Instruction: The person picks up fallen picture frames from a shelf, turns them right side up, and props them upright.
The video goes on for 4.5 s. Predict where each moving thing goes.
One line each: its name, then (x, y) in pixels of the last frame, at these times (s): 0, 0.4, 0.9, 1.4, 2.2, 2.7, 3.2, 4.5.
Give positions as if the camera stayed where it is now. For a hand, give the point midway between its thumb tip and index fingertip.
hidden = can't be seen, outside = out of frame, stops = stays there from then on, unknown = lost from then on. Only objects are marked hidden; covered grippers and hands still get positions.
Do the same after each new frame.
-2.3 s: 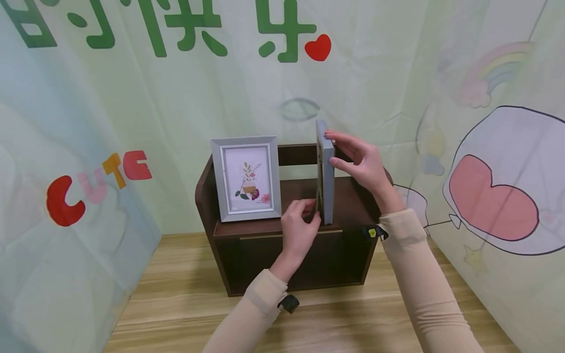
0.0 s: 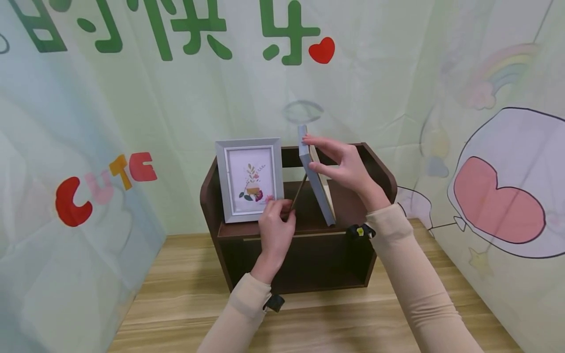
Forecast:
gold-edged picture frame with green leaf print: (317, 176) (317, 176) (317, 176) (316, 175) (315, 174) (314, 172) (320, 173) (328, 172)
left hand: (283, 206) (285, 203) (305, 202) (313, 201) (305, 199) (294, 196) (289, 192) (289, 188)
right hand: (298, 154) (308, 146) (311, 155) (306, 162) (316, 165) (324, 167) (333, 172) (344, 181)

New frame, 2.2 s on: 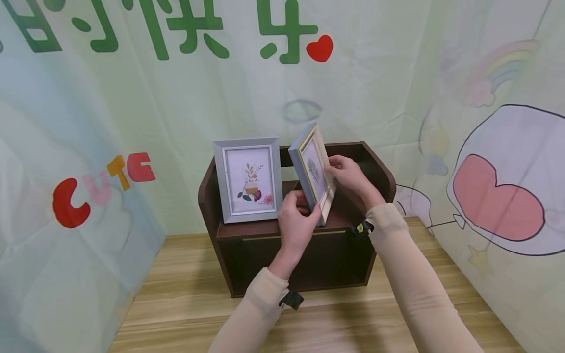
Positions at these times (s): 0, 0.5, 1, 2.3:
gold-edged picture frame with green leaf print: (313, 174) (313, 172) (319, 172) (327, 171)
left hand: (303, 199) (293, 195) (288, 192) (288, 188)
right hand: (314, 164) (322, 166) (332, 171) (343, 180)

